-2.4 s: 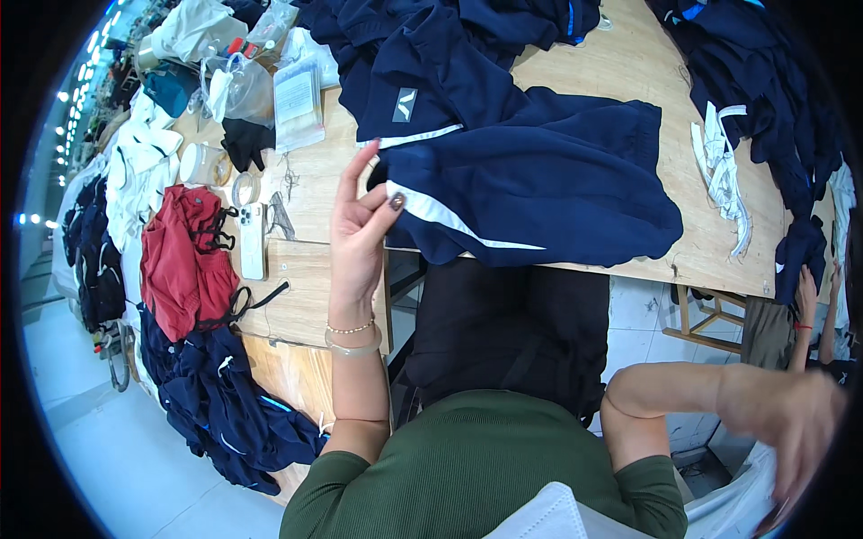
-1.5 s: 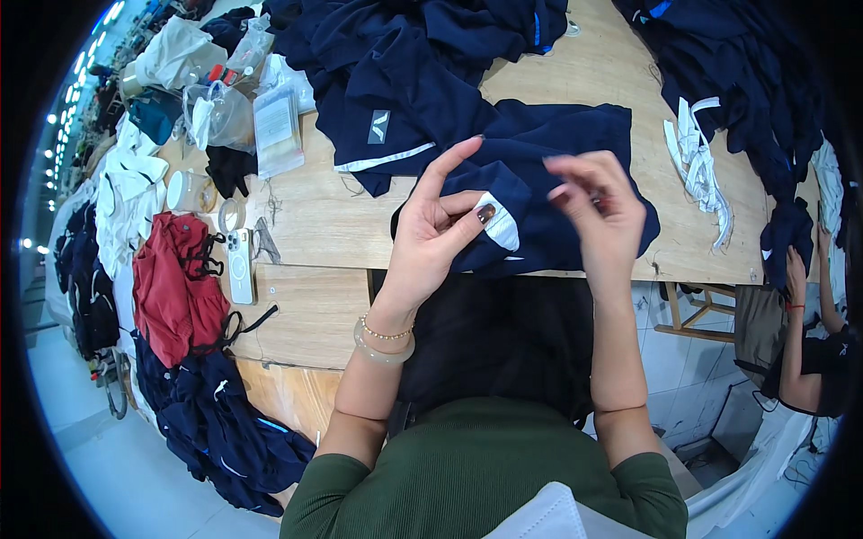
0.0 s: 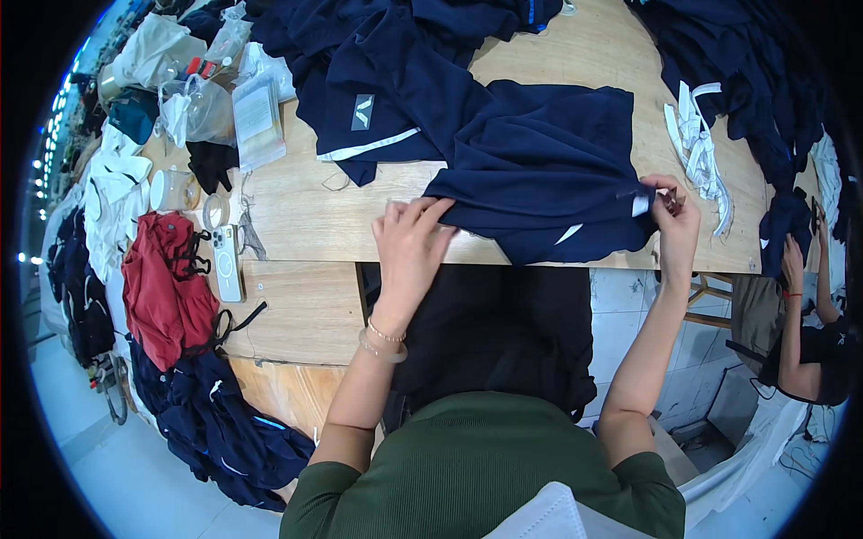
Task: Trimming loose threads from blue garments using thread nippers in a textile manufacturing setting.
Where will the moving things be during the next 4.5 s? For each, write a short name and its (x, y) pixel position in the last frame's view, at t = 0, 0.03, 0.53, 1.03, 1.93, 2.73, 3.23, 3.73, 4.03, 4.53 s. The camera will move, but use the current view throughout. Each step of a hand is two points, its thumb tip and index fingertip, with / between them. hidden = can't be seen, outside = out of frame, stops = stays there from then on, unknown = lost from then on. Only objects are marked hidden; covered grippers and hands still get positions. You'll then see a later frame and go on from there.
navy shorts with white stripes: (526, 168) (527, 170) (525, 173) (519, 158) (523, 160) (519, 147) (518, 145) (521, 146) stops
red-handled thread nippers: (670, 201) (672, 195) (683, 158) (553, 244) (596, 215) (575, 213) (573, 207) (563, 208) (569, 223) (617, 203)
left hand: (443, 228)/(443, 207) (441, 222)/(442, 203) (425, 169)/(433, 170) (467, 270)/(465, 246) (445, 210)/(459, 200) (462, 212)/(479, 200) (461, 213)/(477, 204) (469, 213)/(486, 209) (467, 213)/(489, 201) (469, 217)/(487, 195)
right hand: (648, 195)/(644, 191) (650, 188)/(646, 184) (656, 156)/(650, 157) (550, 234)/(547, 207) (570, 232)/(580, 213) (566, 229)/(587, 197) (560, 224)/(587, 193) (553, 221)/(582, 200) (555, 236)/(586, 210) (598, 216)/(604, 202)

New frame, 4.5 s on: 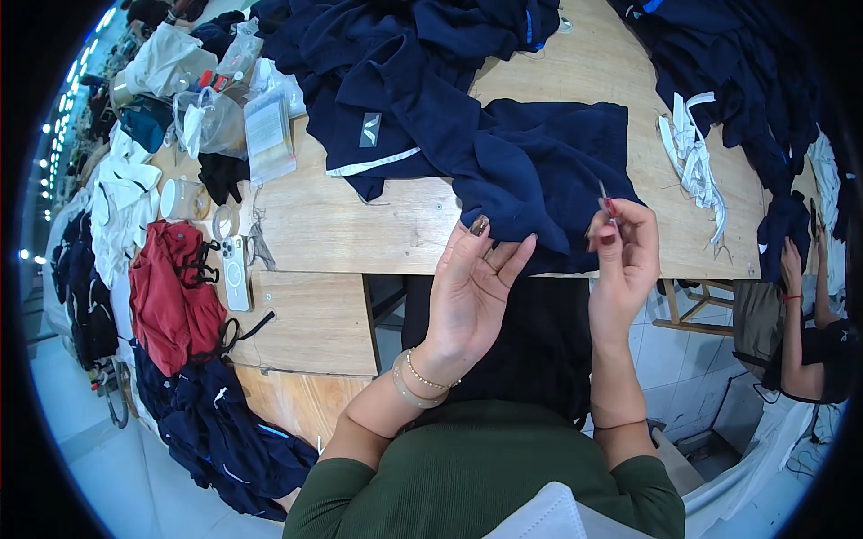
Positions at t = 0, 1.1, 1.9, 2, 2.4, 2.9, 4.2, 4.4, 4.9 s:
red-handled thread nippers: (608, 213) (551, 250) (547, 251) (553, 250) (543, 251) (544, 252) (585, 235) (556, 256) (548, 253)
left hand: (470, 230)/(486, 210) (474, 233)/(489, 211) (477, 233)/(491, 212) (477, 233)/(490, 212) (478, 232)/(490, 214) (480, 233)/(491, 215) stops
right hand: (591, 226)/(597, 213) (549, 258)/(555, 250) (547, 259)/(553, 249) (549, 261)/(554, 251) (542, 261)/(546, 254) (542, 262)/(548, 252) (594, 239)/(586, 243) (557, 264)/(553, 266) (549, 260)/(546, 265)

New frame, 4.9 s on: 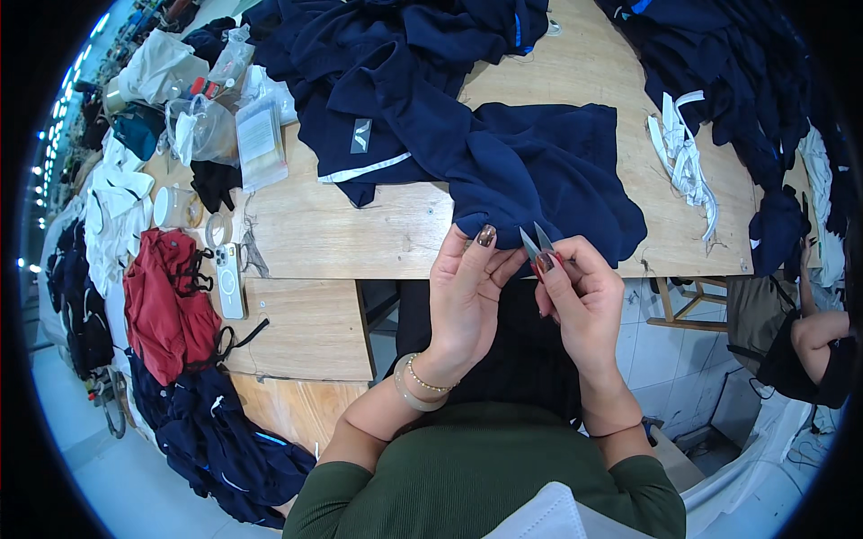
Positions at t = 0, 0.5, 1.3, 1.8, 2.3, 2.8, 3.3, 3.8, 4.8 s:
red-handled thread nippers: (542, 255) (542, 254) (586, 229) (555, 231) (561, 237) (597, 220) (604, 212) (589, 158) (547, 204)
left hand: (480, 236)/(492, 219) (479, 234)/(492, 218) (478, 237)/(490, 214) (480, 236)/(491, 218) (473, 231)/(489, 228) (468, 230)/(491, 218) (489, 200)/(480, 173) (468, 198)/(497, 191) (468, 205)/(508, 188)
right hand: (543, 262)/(540, 267) (543, 260)/(539, 268) (575, 239)/(587, 217) (546, 242)/(560, 217) (535, 215)/(546, 198) (557, 210)/(565, 189) (559, 192)/(555, 202) (567, 162)/(574, 143) (536, 217)/(554, 185)

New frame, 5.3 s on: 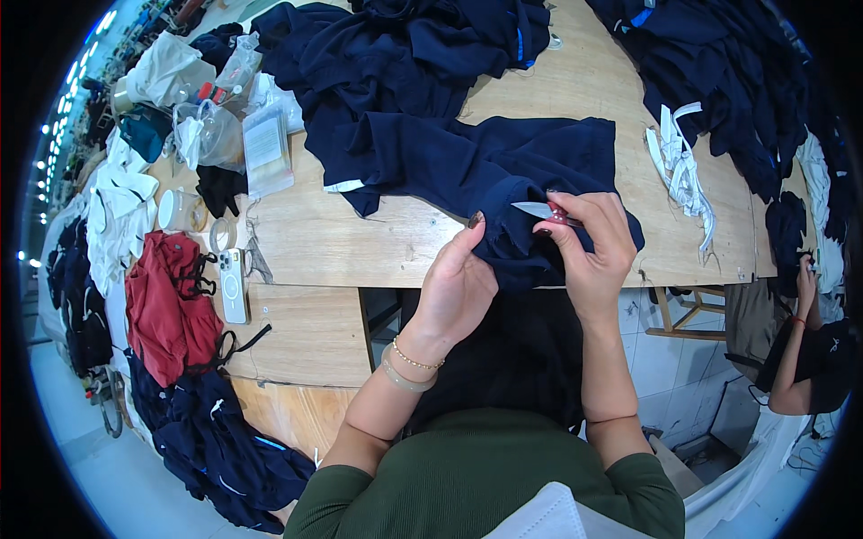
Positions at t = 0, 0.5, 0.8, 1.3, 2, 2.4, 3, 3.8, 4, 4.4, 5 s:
navy shorts with white stripes: (502, 178) (505, 181) (503, 182) (501, 182) (505, 181) (505, 179) (526, 194) (525, 218) (513, 223) (521, 225) (501, 220)
red-handled thread nippers: (549, 213) (574, 205) (569, 233) (568, 205) (543, 228) (550, 223) (651, 217) (666, 184) (644, 192) stops
left hand: (472, 218)/(511, 202) (466, 219)/(501, 202) (475, 224)/(479, 191) (486, 229)/(476, 193) (486, 230)/(475, 194) (488, 232)/(474, 196) (452, 207)/(442, 186) (382, 187)/(379, 192) (407, 187)/(397, 186) (506, 217)/(509, 203) (302, 212)/(309, 210)
right hand: (537, 225)/(555, 197) (537, 220)/(555, 189) (521, 232)/(531, 204) (551, 220)/(566, 199) (533, 243)/(558, 226) (543, 230)/(564, 224) (636, 212)/(627, 219) (649, 179)/(646, 185) (632, 190)/(630, 199) stops

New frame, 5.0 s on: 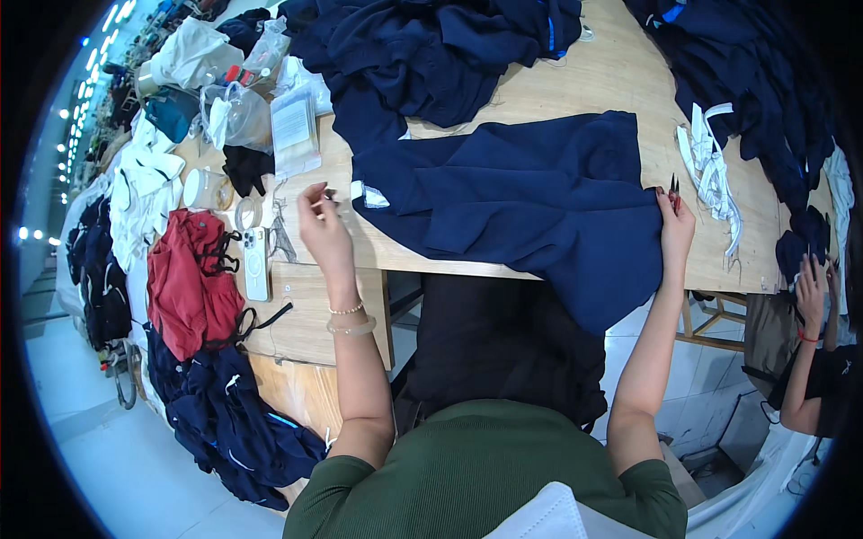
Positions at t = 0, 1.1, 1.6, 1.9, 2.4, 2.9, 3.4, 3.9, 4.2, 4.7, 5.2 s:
navy shorts with white stripes: (526, 209) hidden hidden (776, 67) stops
navy shorts with white stripes: (418, 70) (418, 70) (418, 70) (418, 70) (413, 49) outside (589, 62) (563, 105) (581, 121) (570, 10) (576, 221)
red-handled thread nippers: (673, 195) hidden hidden (775, 62) (566, 215) (564, 113) hidden hidden outside hidden (640, 88)
left hand: (326, 193)/(333, 192) (420, 227)/(437, 200) (456, 246)/(469, 236) (439, 206)/(448, 196) (346, 32)/(354, 10) unknown

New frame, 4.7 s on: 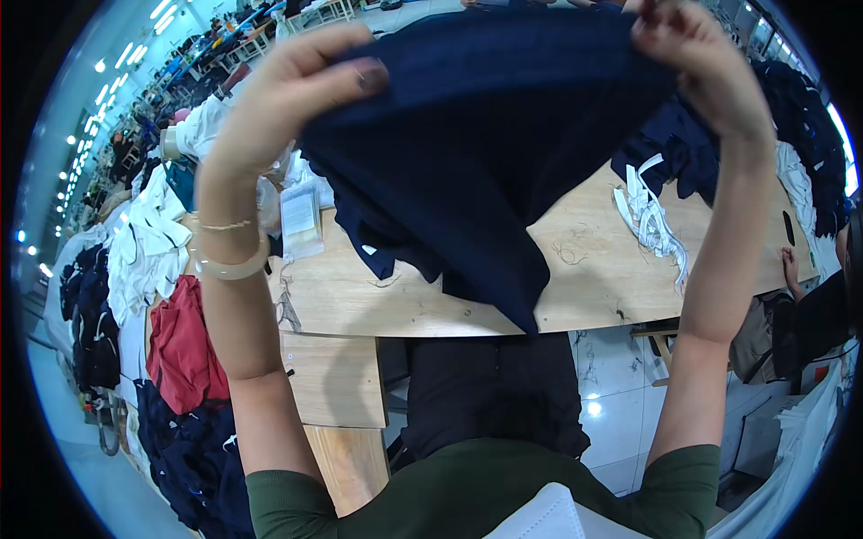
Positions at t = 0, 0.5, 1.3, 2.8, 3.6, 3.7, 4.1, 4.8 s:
navy shorts with white stripes: (479, 141) (507, 262) (497, 249) (487, 250) (484, 248) (484, 248) (484, 254) (475, 258)
red-handled thread nippers: (654, 16) (545, 170) (490, 231) (524, 256) (547, 254) (542, 263) (531, 264) (509, 252)
left hand: (370, 76)/(388, 70) (475, 298)/(481, 257) (493, 273)/(499, 258) (495, 270)/(494, 260) (476, 249)/(486, 268) (475, 247)/(486, 270) (484, 252)/(477, 279) (470, 274)/(470, 277)
right hand: (641, 48)/(637, 40) (534, 196)/(531, 192) (490, 237)/(482, 244) (523, 266)/(528, 242) (525, 268)/(531, 242) (515, 283)/(519, 250) (520, 260)/(515, 256) (510, 257)/(517, 252)

